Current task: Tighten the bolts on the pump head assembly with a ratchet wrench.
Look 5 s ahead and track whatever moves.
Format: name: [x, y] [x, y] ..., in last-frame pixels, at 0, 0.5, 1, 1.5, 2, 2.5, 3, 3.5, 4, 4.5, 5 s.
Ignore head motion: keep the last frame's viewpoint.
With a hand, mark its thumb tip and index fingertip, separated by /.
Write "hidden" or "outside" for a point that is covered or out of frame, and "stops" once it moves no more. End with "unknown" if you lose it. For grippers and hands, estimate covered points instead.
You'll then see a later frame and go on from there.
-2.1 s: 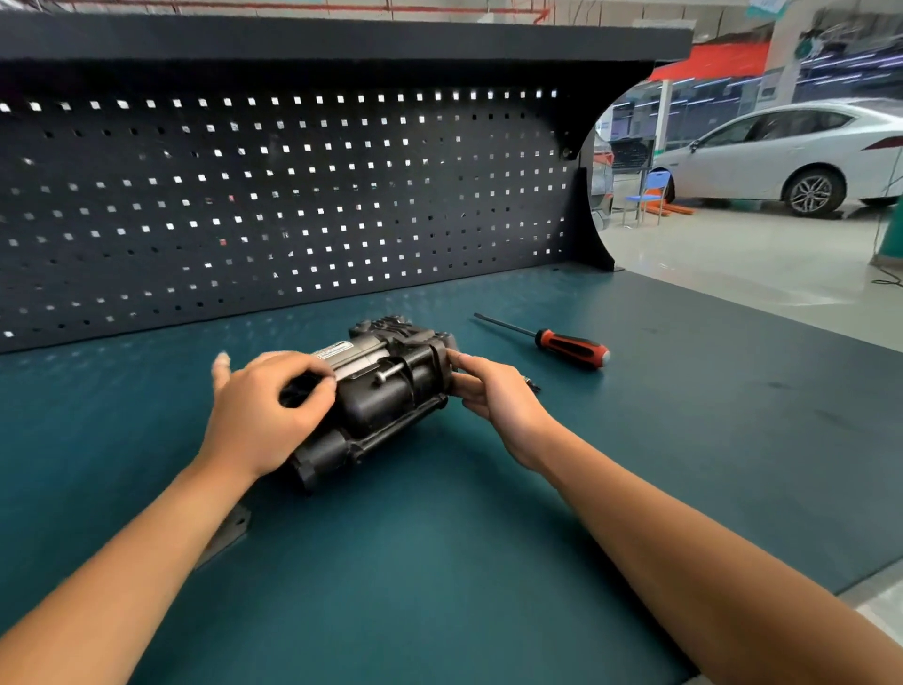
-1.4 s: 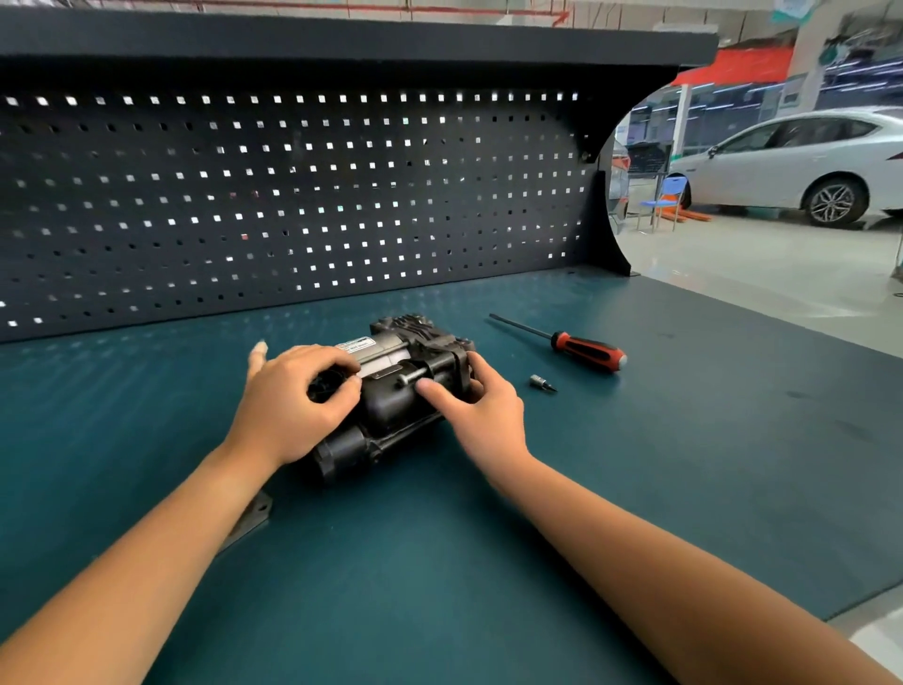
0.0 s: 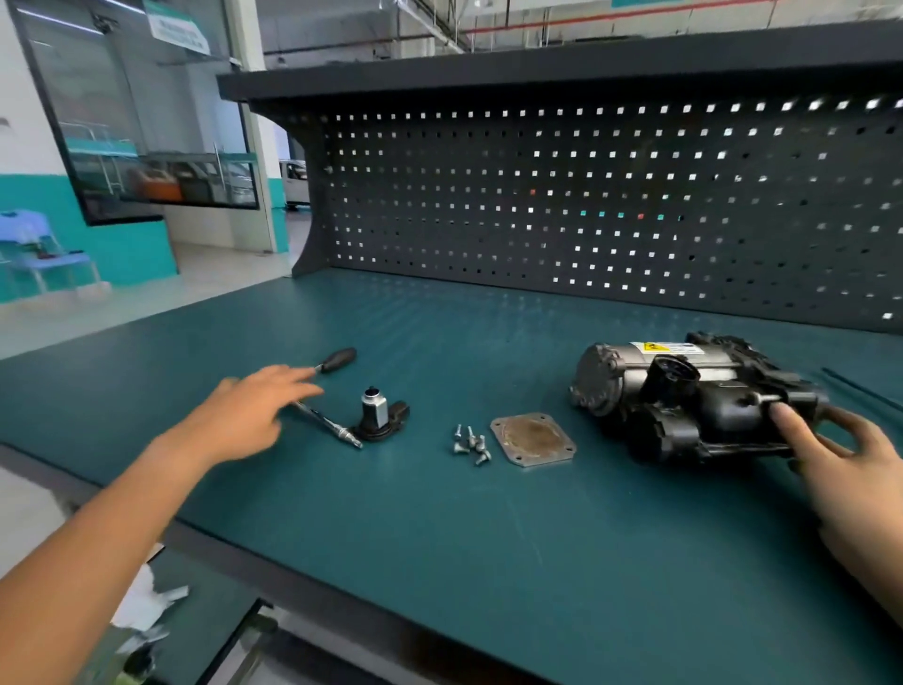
black and silver pump and motor assembly: [694, 395] [691, 398] [684, 398] [684, 397] [688, 395] [686, 393] [686, 394] [680, 401] stops
ratchet wrench with extension bar: [301, 400] [301, 400] [373, 379] [513, 340] [638, 400] [647, 401] [643, 397] [645, 386] [628, 399] [649, 391] [640, 382]
left hand: [266, 413]/[320, 384] [242, 397]/[286, 373] unknown
right hand: [768, 399]/[800, 398] [767, 401]/[798, 399] [766, 403]/[797, 402] [763, 401]/[793, 401] [765, 401]/[799, 401] [761, 403]/[799, 401] [761, 401]/[798, 400] [756, 411]/[795, 397] [749, 411]/[790, 397] [751, 419]/[791, 398] [743, 412]/[800, 398]

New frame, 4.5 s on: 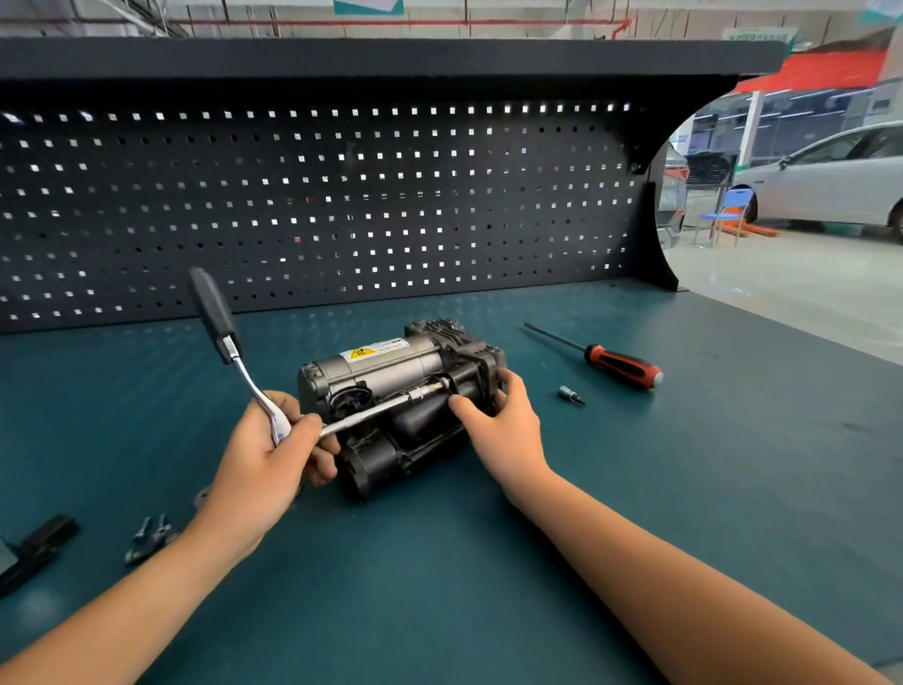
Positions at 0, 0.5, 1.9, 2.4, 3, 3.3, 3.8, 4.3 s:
black and silver pump and motor assembly: [395, 400] [394, 399] [406, 391] [415, 387] [432, 377] stops
ratchet wrench with extension bar: [282, 428] [277, 419] [299, 385] [327, 389] [367, 372] [366, 368] [370, 374] [372, 383]
left hand: [311, 414]/[298, 418] [308, 409]/[295, 412] [323, 370]/[314, 376] [347, 373]/[337, 378] [388, 357]/[372, 365] [384, 352]/[373, 361] [387, 361]/[378, 366] [395, 368]/[399, 347]
right hand: [450, 397]/[481, 366] [440, 394]/[487, 364] [448, 387]/[476, 389] [460, 375]/[510, 388] [472, 363]/[493, 354] [479, 357]/[496, 354] [479, 359]/[492, 349] [478, 357]/[496, 346]

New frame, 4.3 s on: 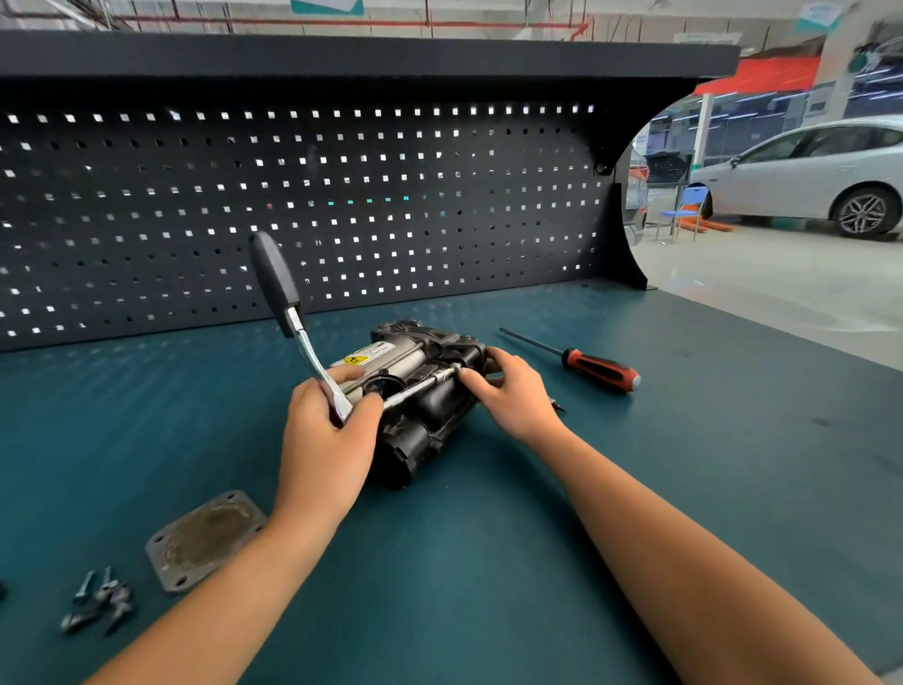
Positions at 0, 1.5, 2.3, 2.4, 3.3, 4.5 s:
black and silver pump and motor assembly: [411, 391] [399, 389] [383, 392] [381, 392] stops
ratchet wrench with extension bar: [343, 407] [320, 432] [285, 427] [287, 431] [301, 442] [285, 444]
left hand: [367, 389]/[370, 367] [358, 407]/[361, 405] [349, 418]/[342, 375] [348, 419]/[341, 375] [351, 415]/[337, 402] [329, 421]/[300, 424]
right hand: [455, 370]/[472, 356] [399, 422]/[484, 351] [385, 418]/[458, 361] [404, 405]/[457, 363] [437, 380]/[476, 358] [437, 388]/[475, 360]

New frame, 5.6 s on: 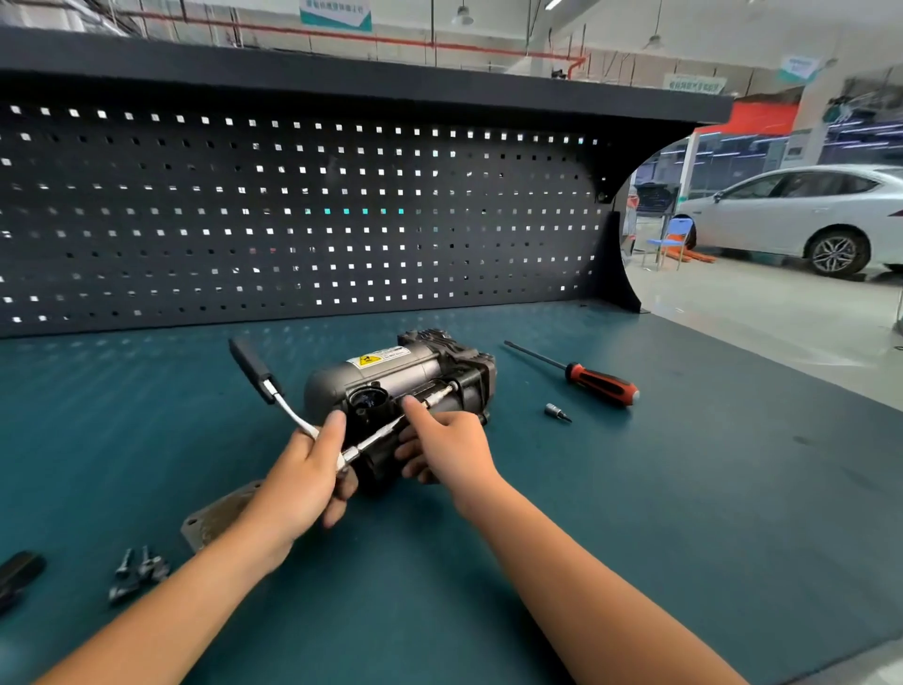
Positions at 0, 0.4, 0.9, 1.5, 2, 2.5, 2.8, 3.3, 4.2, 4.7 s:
ratchet wrench with extension bar: [333, 452] [351, 441] [339, 453] [343, 447] [369, 448] [365, 437] [350, 429] [379, 466] [365, 449] [385, 488]
left hand: [343, 411]/[340, 450] [385, 439]/[351, 434] [344, 404]/[351, 438] [339, 398]/[345, 431] [378, 443]/[377, 424] [379, 442]/[392, 410] [372, 416]/[382, 405] [378, 466]/[405, 420] [368, 407]/[388, 423] [353, 512]/[406, 462]
right hand: [404, 399]/[403, 441] [416, 374]/[430, 418] [428, 385]/[428, 412] [425, 391]/[428, 409] [418, 377]/[421, 413] [425, 382]/[427, 415] [423, 385]/[428, 411] [423, 380]/[423, 419] [428, 382]/[434, 413] [435, 379]/[430, 423]

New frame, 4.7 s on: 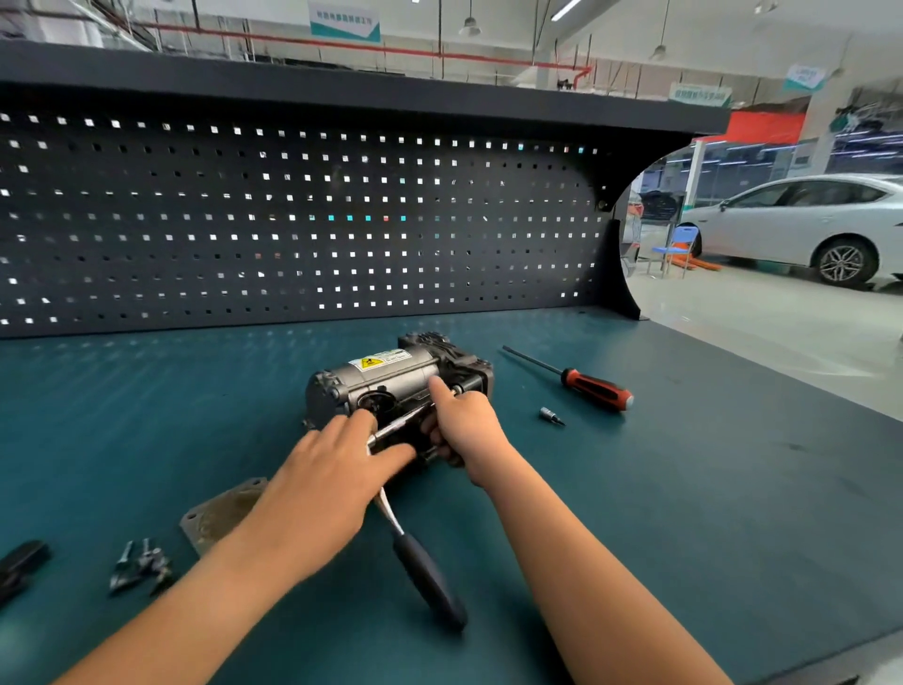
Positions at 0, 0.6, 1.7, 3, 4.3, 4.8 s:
black and silver pump and motor assembly: [398, 397] [399, 396] [402, 395] [408, 393] [418, 391] [411, 398]
ratchet wrench with extension bar: [378, 487] [362, 451] [345, 456] [368, 444] [368, 466] [375, 487]
left hand: [347, 510]/[399, 462] [377, 404]/[392, 414] [374, 442]/[367, 387] [386, 426]/[411, 412] [415, 459]/[414, 383] [379, 447]/[379, 383]
right hand: [430, 381]/[424, 425] [449, 411]/[497, 370] [429, 412]/[431, 419] [465, 388]/[482, 377] [481, 373]/[489, 395] [492, 401]/[483, 395]

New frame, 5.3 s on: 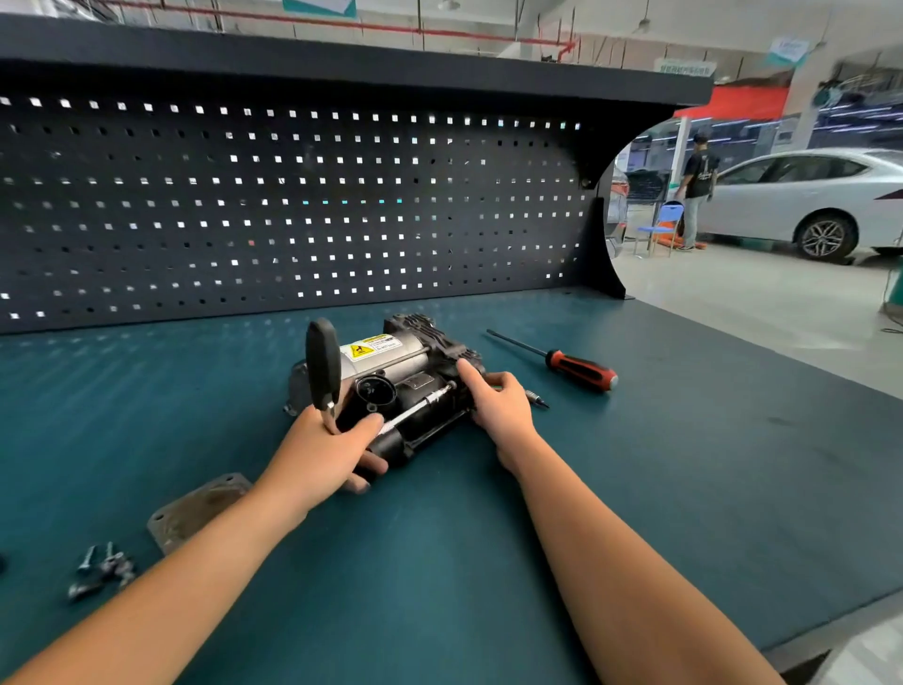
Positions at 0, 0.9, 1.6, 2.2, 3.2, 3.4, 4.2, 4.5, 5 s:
ratchet wrench with extension bar: [333, 427] [335, 410] [331, 451] [333, 456] [335, 451] [337, 450] [344, 436] stops
left hand: [376, 415]/[371, 371] [373, 410]/[383, 363] [368, 443]/[353, 454] [371, 443]/[355, 386] [370, 442]/[358, 377] [370, 441]/[356, 374] [368, 437]/[367, 369] stops
right hand: [457, 360]/[471, 381] [439, 406]/[464, 370] [450, 388]/[458, 374] [455, 365]/[461, 371] [455, 365]/[467, 373] [454, 371]/[464, 375] [453, 389]/[459, 374] stops

